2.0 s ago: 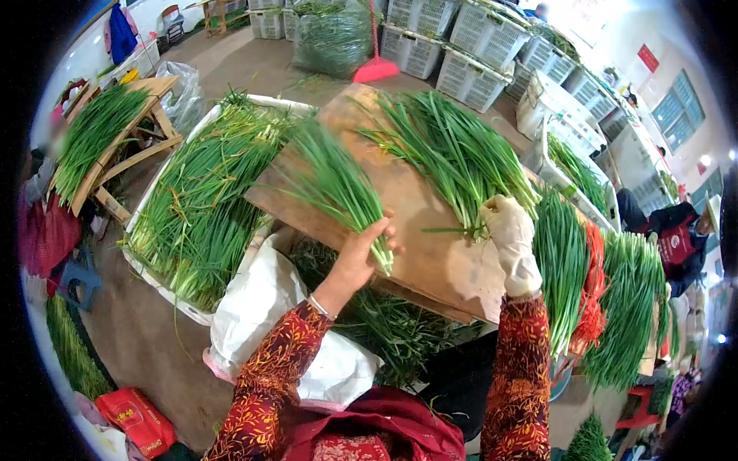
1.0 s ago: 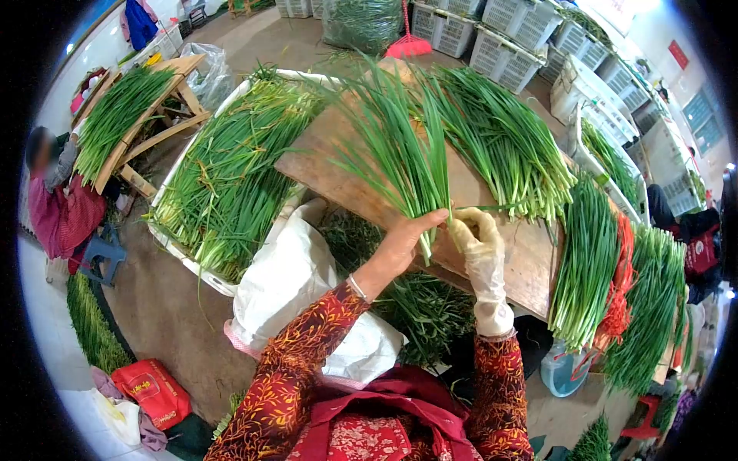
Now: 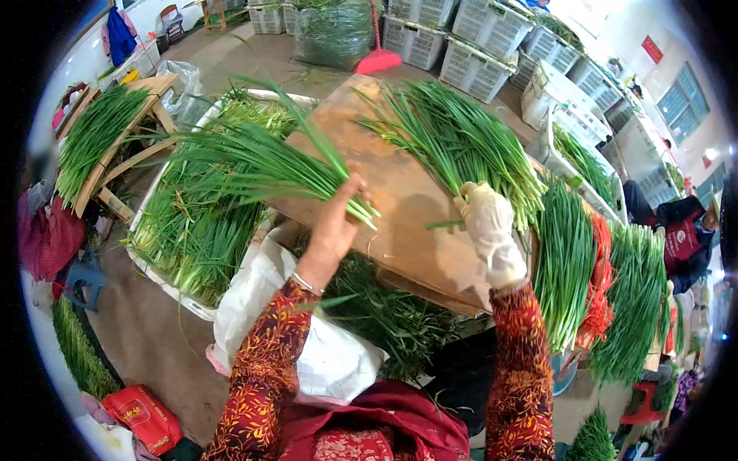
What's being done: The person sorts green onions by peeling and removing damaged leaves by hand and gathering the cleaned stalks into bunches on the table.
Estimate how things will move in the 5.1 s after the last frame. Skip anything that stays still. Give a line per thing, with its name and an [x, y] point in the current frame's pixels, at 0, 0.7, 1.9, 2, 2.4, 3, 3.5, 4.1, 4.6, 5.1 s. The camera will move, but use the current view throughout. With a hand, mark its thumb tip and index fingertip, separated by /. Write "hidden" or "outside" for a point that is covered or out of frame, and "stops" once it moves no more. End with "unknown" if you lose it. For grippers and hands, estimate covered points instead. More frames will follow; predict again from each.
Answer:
bunch of green onions: [288, 167] [339, 189] [354, 179] [348, 180] [319, 172] [333, 186] [349, 185] [350, 178] [346, 174] [307, 180]
left hand: [355, 180]/[362, 171] [396, 215]/[398, 211] [395, 222]/[403, 220] [391, 218]/[402, 216] [357, 191]/[367, 196] [388, 214]/[393, 212] [394, 219]/[400, 218] [395, 222]/[403, 224] [387, 212]/[396, 212] [362, 195]/[369, 191]
right hand: [456, 203]/[465, 196] [453, 208]/[462, 210] [407, 224]/[415, 213] [397, 225]/[401, 212] [385, 309]/[382, 298] [456, 198]/[468, 196] [417, 232]/[413, 234] [413, 236]/[415, 234] [421, 228]/[422, 218] [456, 208]/[467, 207]

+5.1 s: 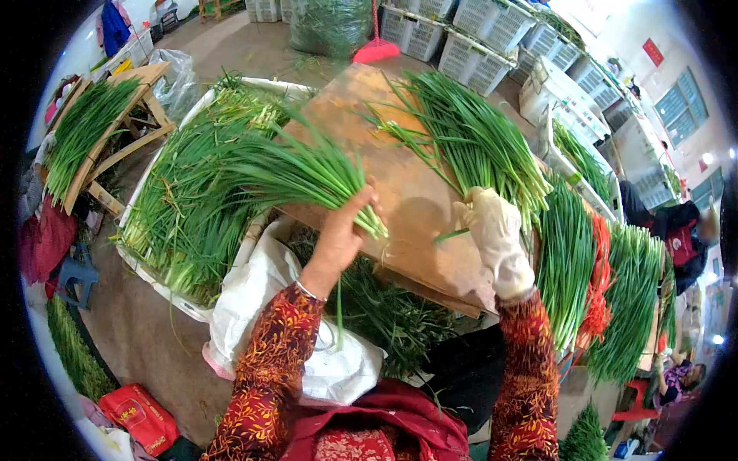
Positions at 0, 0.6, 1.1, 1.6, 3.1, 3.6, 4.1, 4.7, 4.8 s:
bunch of green onions: [306, 175] [365, 183] [363, 179] [342, 175] [335, 173] [347, 177] [345, 175] [306, 178] [334, 176]
left hand: [366, 192]/[372, 187] [412, 228]/[420, 220] [403, 224]/[410, 218] [382, 208]/[391, 201] [397, 215]/[405, 202] [397, 223]/[402, 212] [399, 226]/[402, 215] [356, 196]/[364, 188] [379, 210]/[387, 205]
right hand: [462, 206]/[473, 206] [418, 255]/[420, 260] [421, 192]/[419, 188] [393, 369]/[395, 360] [415, 230]/[419, 217] [418, 229]/[415, 230] [413, 232]/[417, 214] [454, 215]/[437, 219] [454, 213]/[435, 219]

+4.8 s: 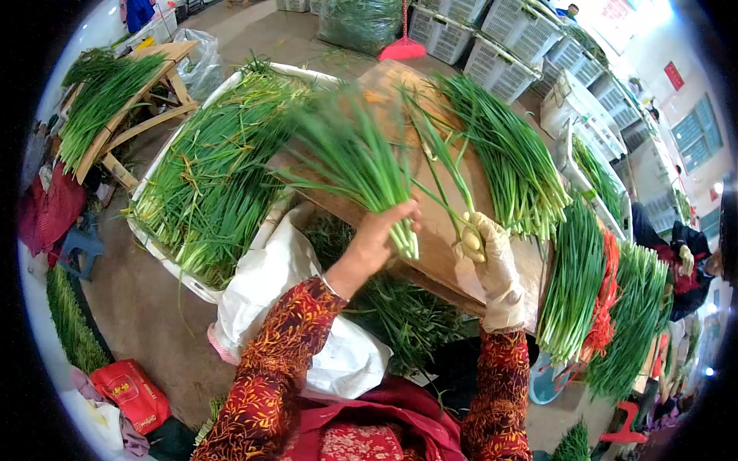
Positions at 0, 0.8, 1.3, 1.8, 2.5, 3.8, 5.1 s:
bunch of green onions: [367, 167] [385, 174] [392, 186] [400, 198] [453, 250] [570, 290] hidden
left hand: [410, 205]/[416, 201] [418, 210]/[426, 209] [432, 238]/[436, 222] [446, 248]/[453, 225] [473, 313]/[476, 309] [552, 359]/[556, 366] [548, 284]/[543, 283]
right hand: [482, 215]/[463, 219] [433, 286]/[432, 291] [448, 275]/[447, 275] [446, 302]/[438, 284] [503, 328]/[483, 307] [562, 290]/[584, 266] [567, 285]/[587, 269]

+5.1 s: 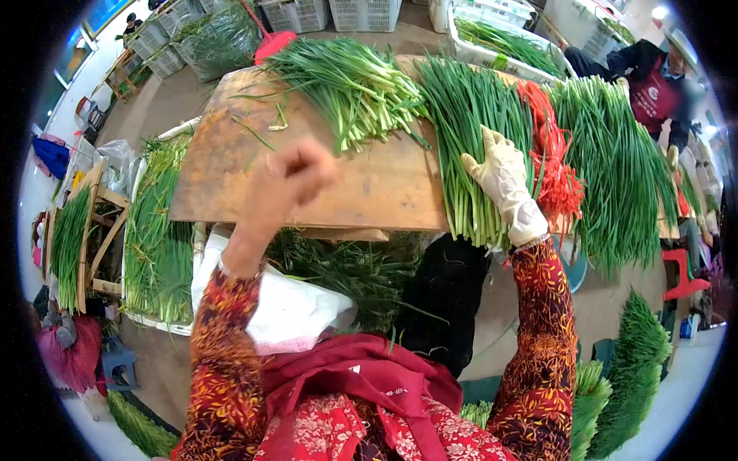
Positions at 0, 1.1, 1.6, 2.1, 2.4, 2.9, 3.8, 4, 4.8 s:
loose pile of green onions: [352, 86] [352, 86] [352, 86] [352, 86] [352, 86] [338, 76] [279, 97] [273, 109] [273, 109]
left hand: [337, 176]/[338, 177] [507, 204]/[527, 187] [492, 204]/[508, 198] [497, 216]/[510, 189] [367, 221]/[377, 203] [285, 173]/[282, 149] [251, 187]/[251, 167] [238, 193]/[239, 175] [232, 188]/[250, 174]
right hand: [467, 158]/[487, 128] [493, 255]/[486, 256] [480, 298]/[476, 293] [525, 221]/[535, 200] [386, 175]/[400, 139] [342, 90]/[381, 64] [293, 148]/[298, 139] [268, 203]/[283, 191] [244, 196]/[249, 205]

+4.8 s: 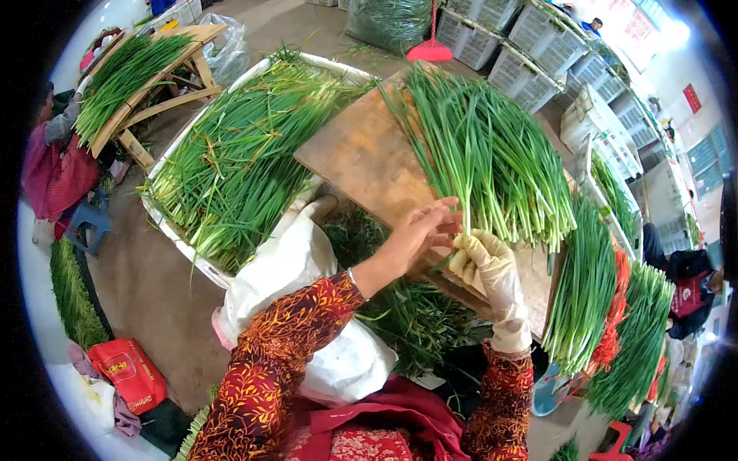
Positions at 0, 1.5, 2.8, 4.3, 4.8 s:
small bunch of green onions: [461, 173] [424, 173] [427, 181] [396, 172] [424, 188]
left hand: [444, 209]/[456, 205] [437, 209]/[448, 215] [452, 249]/[459, 215] [425, 203]/[434, 212] [446, 223]/[457, 228]
right hand: [469, 237]/[456, 242] [465, 240]/[446, 254] [454, 245]/[447, 254] [463, 255]/[477, 256] [459, 258]/[446, 265]

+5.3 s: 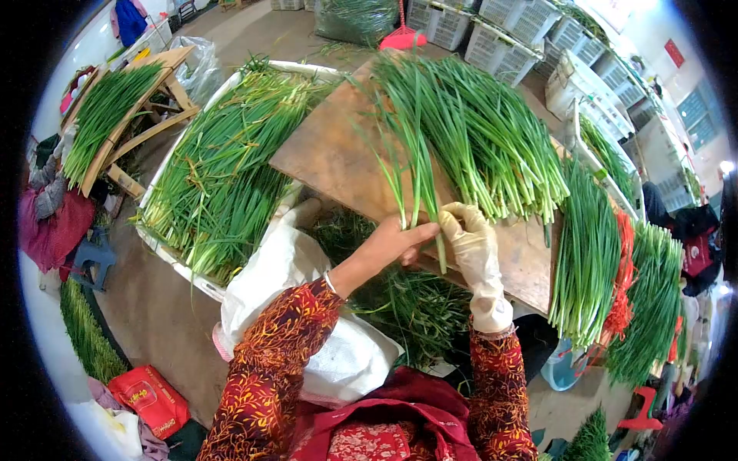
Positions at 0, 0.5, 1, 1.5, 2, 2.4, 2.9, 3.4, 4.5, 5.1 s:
small bunch of green onions: [413, 179] [420, 184] [318, 134] [370, 165] [392, 172] [390, 174] [358, 155] [373, 160] [380, 174] [351, 165]
left hand: [433, 229]/[434, 236] [435, 227]/[432, 236] [346, 148]/[358, 147] [423, 190]/[433, 194] [437, 204]/[447, 204] [430, 207]/[433, 211] [407, 174]/[416, 173] [421, 188]/[435, 188] [430, 194]/[434, 194] [387, 188]/[397, 189]
right hand: [442, 216]/[445, 211] [459, 220]/[455, 217] [424, 315]/[428, 305] [486, 193]/[491, 196] [451, 231]/[445, 235] [442, 231]/[448, 230] [442, 217]/[449, 211] [434, 209]/[439, 207] [479, 213]/[488, 212] [469, 212]/[479, 211]

